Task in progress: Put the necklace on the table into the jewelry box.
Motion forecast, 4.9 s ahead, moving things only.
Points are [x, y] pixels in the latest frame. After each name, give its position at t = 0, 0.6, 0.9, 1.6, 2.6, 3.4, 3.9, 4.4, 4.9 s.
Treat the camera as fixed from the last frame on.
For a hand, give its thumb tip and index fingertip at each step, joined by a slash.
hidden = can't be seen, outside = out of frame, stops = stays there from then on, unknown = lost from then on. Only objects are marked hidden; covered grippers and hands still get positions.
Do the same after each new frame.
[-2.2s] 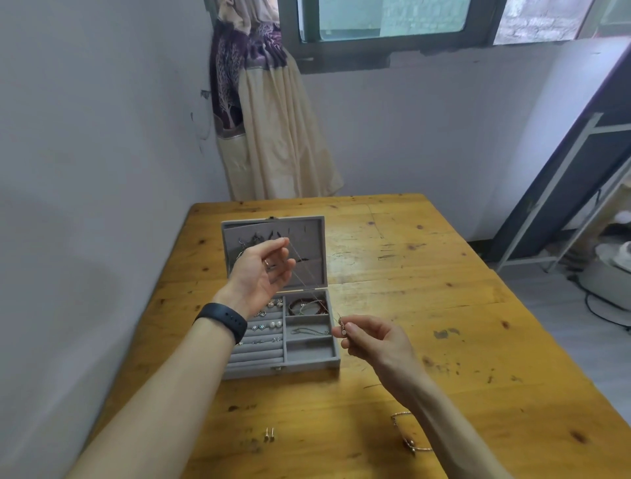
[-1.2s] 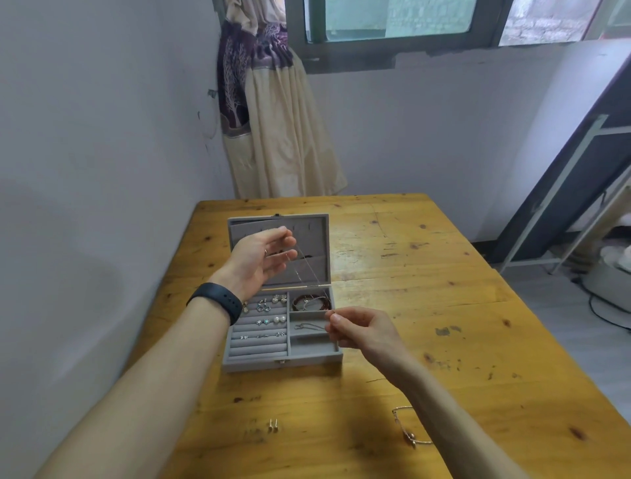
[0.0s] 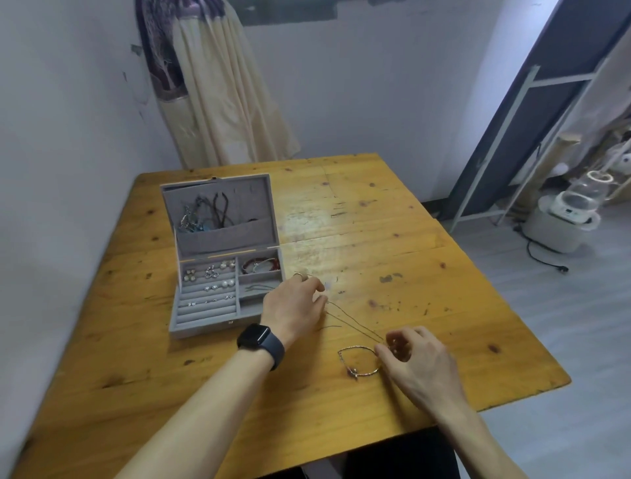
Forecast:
thin chain necklace with pendant: [355, 323] [342, 318] [340, 318] [338, 318] [403, 243] [405, 215] [409, 218] [413, 219] [415, 221]
thin metal bangle bracelet: [360, 361] [360, 361] [360, 361] [338, 368] [405, 219] [403, 227] [406, 224] [402, 230] [404, 229]
left hand: [327, 290]/[323, 284] [221, 377]/[215, 367] [231, 376]/[229, 367] [230, 377]/[229, 370] [356, 231]/[357, 230] [378, 205]/[378, 206] [401, 217]/[399, 210] [402, 229]/[397, 231] [403, 229]/[400, 229]
right hand: [376, 345]/[384, 341] [358, 347]/[363, 349] [364, 350]/[361, 347] [343, 354]/[350, 352] [414, 198]/[413, 205] [418, 218]/[418, 225] [431, 221]/[428, 225] [441, 224]/[440, 230] [439, 239]/[440, 242]

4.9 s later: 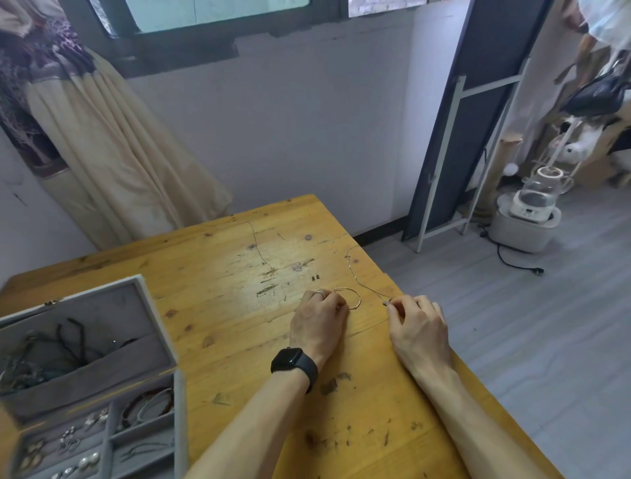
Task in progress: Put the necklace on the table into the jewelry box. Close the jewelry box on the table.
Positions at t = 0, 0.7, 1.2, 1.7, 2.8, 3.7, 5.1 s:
thin chain necklace with pendant: [361, 282] [361, 283] [356, 270] stops
gray jewelry box: [97, 387] [97, 387] [97, 387] [97, 387] [97, 387] [97, 387] [90, 416]
left hand: [345, 301]/[342, 299] [346, 318]/[347, 307] [342, 306]/[338, 278] [342, 293]/[336, 270] [325, 287]/[318, 265] [235, 446]/[238, 400] outside
right hand: [392, 305]/[395, 308] [394, 311]/[397, 307] [364, 297]/[359, 275] [347, 271]/[348, 254] [368, 296]/[373, 276] [283, 432]/[278, 404] [93, 309]/[94, 310]

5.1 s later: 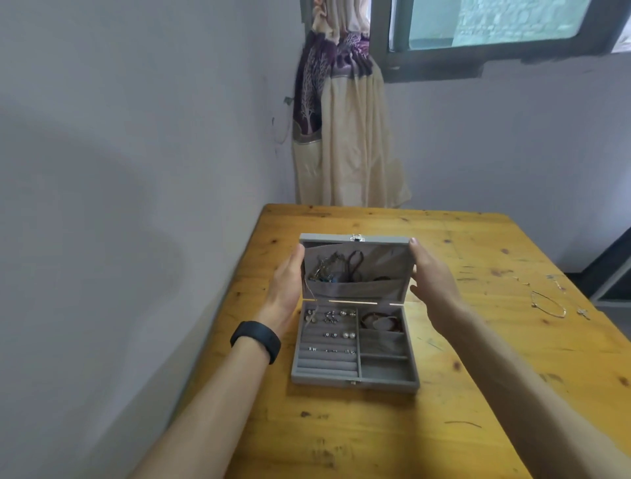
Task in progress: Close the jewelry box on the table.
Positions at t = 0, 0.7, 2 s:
gray jewelry box: [355, 309] [356, 341] [355, 345]
left hand: [300, 244]/[303, 246] [300, 348]/[296, 329] [302, 365]/[308, 346]
right hand: [411, 239]/[398, 241] [419, 367]/[418, 341] [357, 405]/[419, 358]

